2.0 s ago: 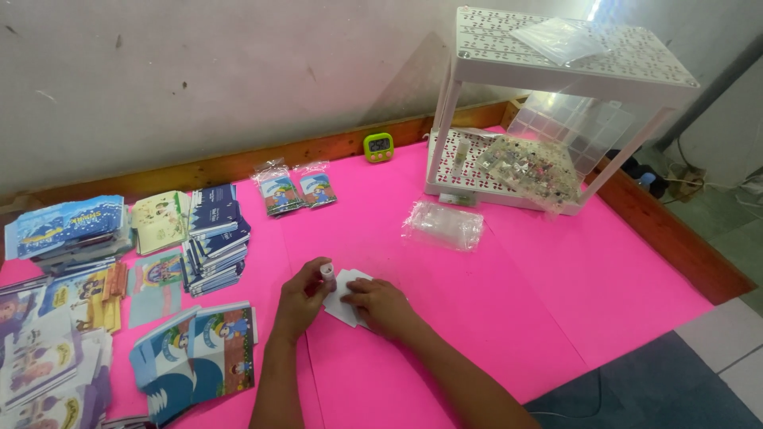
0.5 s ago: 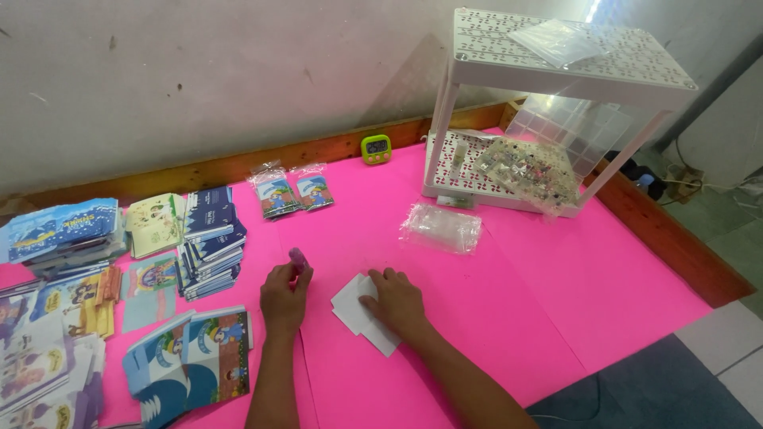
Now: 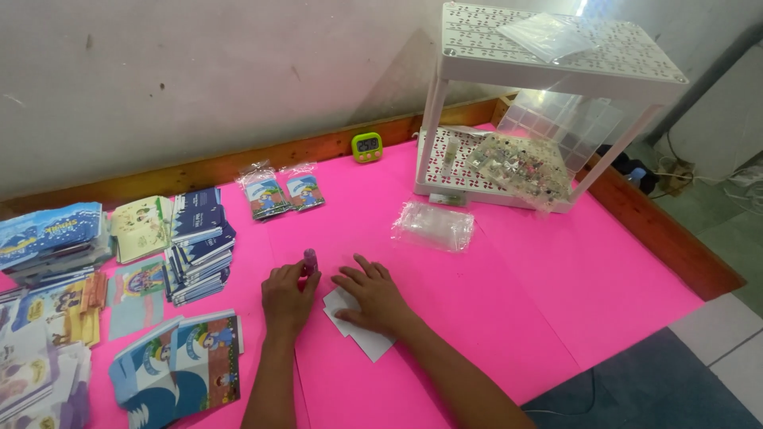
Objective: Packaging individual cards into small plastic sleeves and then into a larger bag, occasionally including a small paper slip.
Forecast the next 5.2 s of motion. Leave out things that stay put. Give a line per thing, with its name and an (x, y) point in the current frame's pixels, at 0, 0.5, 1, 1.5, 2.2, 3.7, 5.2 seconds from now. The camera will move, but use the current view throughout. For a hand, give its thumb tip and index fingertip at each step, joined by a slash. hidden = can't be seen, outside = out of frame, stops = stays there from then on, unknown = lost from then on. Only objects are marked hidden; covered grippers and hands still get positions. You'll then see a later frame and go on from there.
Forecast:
left hand: (318, 274)/(307, 267) (310, 281)/(302, 260) (340, 290)/(331, 292) (337, 296)/(340, 295) (340, 298)/(348, 289) (343, 296)/(346, 284) (338, 302)/(350, 277)
right hand: (336, 314)/(335, 278) (353, 287)/(351, 279) (363, 273)/(362, 271) (364, 277)/(364, 274) (366, 277)/(365, 274) (367, 275)/(365, 273) (353, 317)/(363, 285)

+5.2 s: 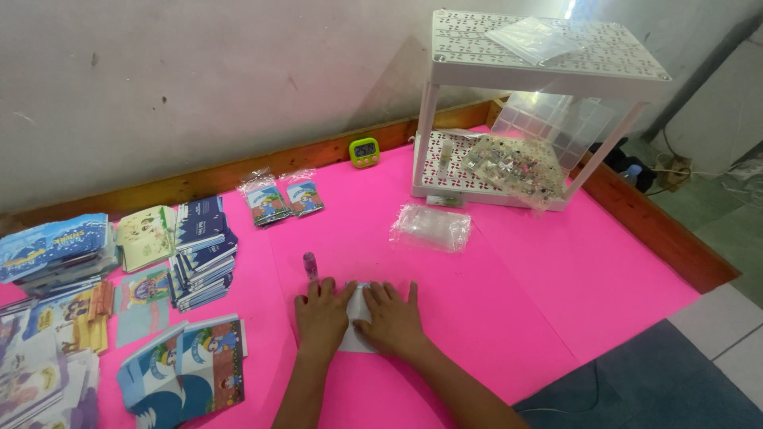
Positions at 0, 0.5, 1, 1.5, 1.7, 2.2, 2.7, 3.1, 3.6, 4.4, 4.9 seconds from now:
cartoon-printed card envelope with white inside: (359, 318) (361, 317) (363, 316) (365, 301) (369, 299) (367, 295) (370, 299) (373, 284) (379, 266) (362, 265) (362, 260)
left hand: (341, 306)/(351, 281) (340, 297)/(349, 286) (345, 297)/(348, 290) (340, 298)/(348, 293) (348, 296)/(347, 289) (354, 298)/(342, 283) (355, 300)/(351, 288) (350, 284)/(353, 269) (341, 280)/(329, 262) (354, 289)/(322, 259) (356, 281)/(333, 256)
right hand: (355, 320)/(365, 289) (362, 321)/(371, 290) (366, 355)/(367, 295) (372, 297)/(373, 280) (376, 283)/(374, 270) (374, 299)/(374, 274) (374, 301)/(375, 283) (371, 287)/(376, 284) (389, 278)/(395, 273) (383, 280)/(367, 246) (366, 272)/(369, 250)

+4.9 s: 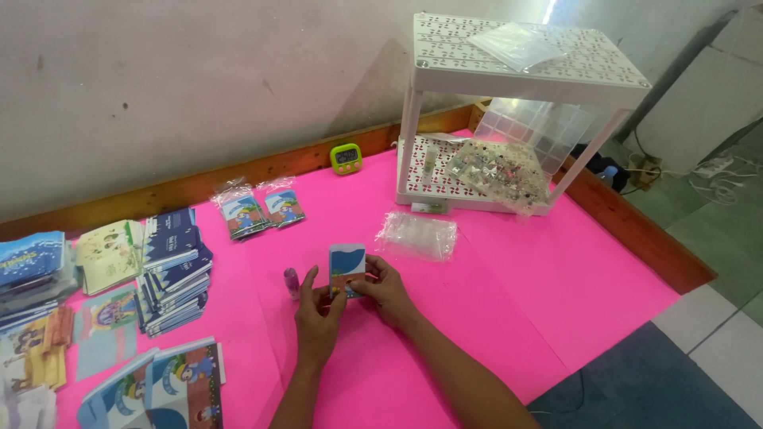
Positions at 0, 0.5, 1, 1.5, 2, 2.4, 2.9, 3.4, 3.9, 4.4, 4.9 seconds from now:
cartoon-printed card envelope with white inside: (347, 271) (340, 274) (356, 279) (359, 291) (349, 292) (360, 302) (348, 295) (354, 301) (352, 299) (357, 304) (349, 293)
small clear plastic sleeve: hidden hidden hidden hidden hidden (402, 259) (351, 295) (358, 303) (360, 306) (361, 309) (378, 319)
left hand: (342, 293)/(316, 267) (338, 298)/(318, 271) (349, 308)/(354, 296) (346, 300)/(334, 279) (346, 302)/(333, 273) (349, 310)/(362, 298) (329, 293)/(348, 288) (348, 303)/(354, 297) (337, 294)/(354, 291) (352, 305)/(358, 310) (334, 297)/(348, 287)
right hand: (352, 283)/(354, 259) (354, 285)/(348, 271) (352, 288)/(357, 277) (360, 285)/(361, 267) (362, 284)/(359, 269) (396, 261)/(395, 262) (366, 289)/(355, 295) (368, 279)/(365, 273) (368, 275)/(372, 277) (373, 269)/(383, 241) (373, 284)/(370, 285)

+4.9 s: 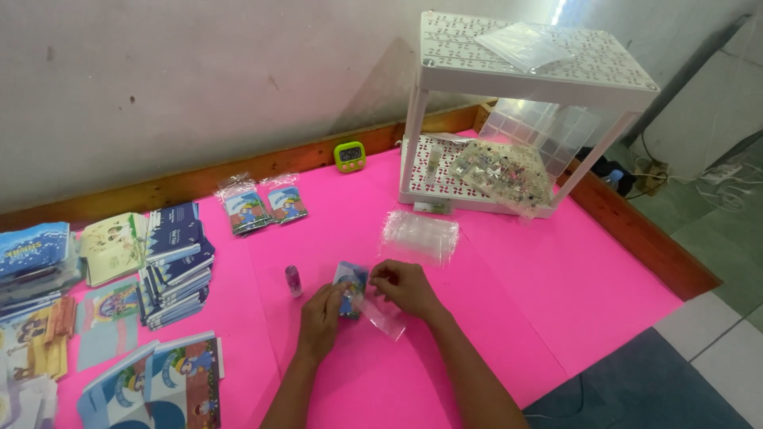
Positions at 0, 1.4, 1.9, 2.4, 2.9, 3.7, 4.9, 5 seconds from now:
cartoon-printed card envelope with white inside: (351, 288) (349, 277) (336, 293) (343, 298) (351, 295) (371, 314) stops
small clear plastic sleeve: (379, 315) (386, 324) (391, 331) (374, 330) (373, 320) (371, 313) stops
left hand: (335, 292)/(350, 283) (343, 296)/(337, 272) (337, 294)/(315, 264) (339, 295)/(329, 275) (330, 286)/(332, 276) (350, 301)/(347, 296) stops
right hand: (375, 280)/(371, 281) (374, 304)/(365, 296) (372, 313)/(364, 305) (361, 318)/(350, 291) (363, 303)/(360, 274) (362, 298)/(358, 285) (360, 302)/(355, 297) (360, 299)/(354, 295)

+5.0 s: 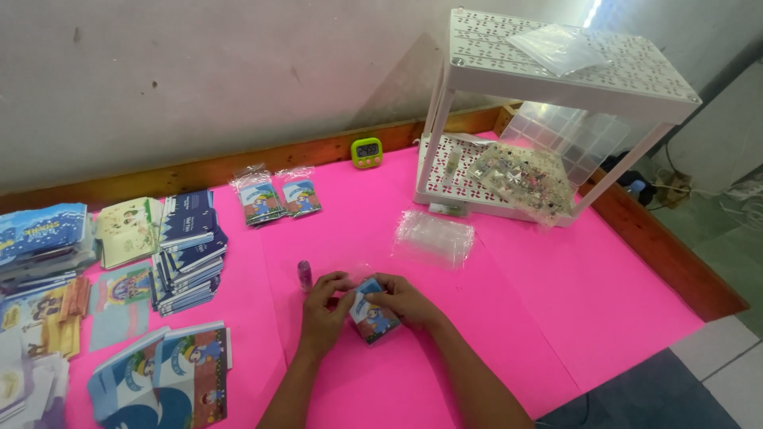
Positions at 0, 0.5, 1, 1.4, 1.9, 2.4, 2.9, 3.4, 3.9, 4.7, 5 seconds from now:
cartoon-printed card envelope with white inside: (372, 311) (373, 317) (371, 311) (362, 293) (337, 228) (305, 198) stops
small clear plastic sleeve: (370, 307) (371, 312) (368, 306) (359, 290) (337, 223) (303, 193) stops
cartoon-printed card envelope with white inside: (191, 375) (191, 375) (191, 375) (191, 375) (191, 375) (191, 375) (191, 375) (191, 375) (200, 364) (350, 327) (349, 327)
left hand: (352, 294)/(354, 286) (359, 298)/(360, 288) (357, 291)/(360, 284) (342, 285)/(336, 269) (362, 302)/(367, 300) (362, 301)/(368, 297) (360, 304)/(367, 300) (262, 311)/(244, 278) (221, 325)/(214, 298) (305, 270)/(275, 265) (311, 282)/(293, 268)
right hand: (365, 296)/(359, 291) (364, 299)/(356, 282) (364, 293)/(362, 265) (379, 289)/(379, 277) (349, 253)/(345, 231) (316, 224)/(320, 192) (323, 225)/(325, 221) (350, 261)/(343, 255) (366, 275)/(360, 273) (359, 290)/(351, 279) (357, 288)/(346, 276)

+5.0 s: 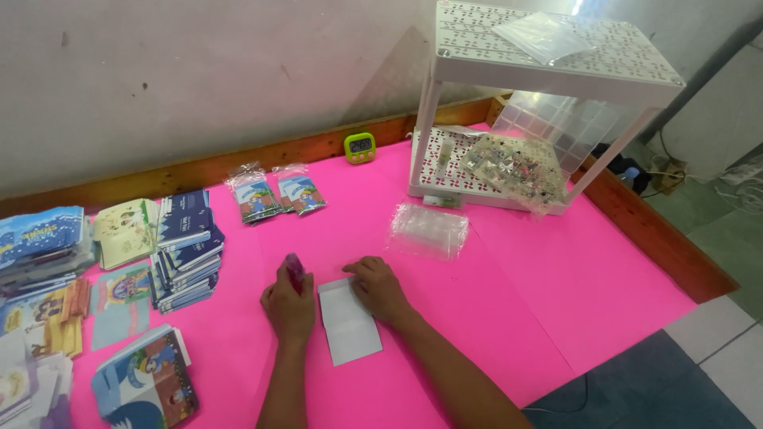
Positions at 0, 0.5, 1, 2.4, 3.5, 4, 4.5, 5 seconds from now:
purple glue stick: (294, 269) (313, 274) (341, 278) (315, 276) (313, 283) (316, 288) (317, 306) (317, 313)
left hand: (309, 276)/(290, 263) (320, 280)/(303, 267) (350, 278)/(343, 266) (319, 283)/(314, 264) (319, 293)/(314, 277) (320, 293)/(320, 284) (317, 317)/(322, 310) (318, 326)/(323, 321)
right hand: (355, 281)/(343, 270) (362, 286)/(357, 275) (360, 292)/(357, 260) (361, 294)/(356, 269) (361, 293)/(351, 290) (352, 306)/(349, 294) stops

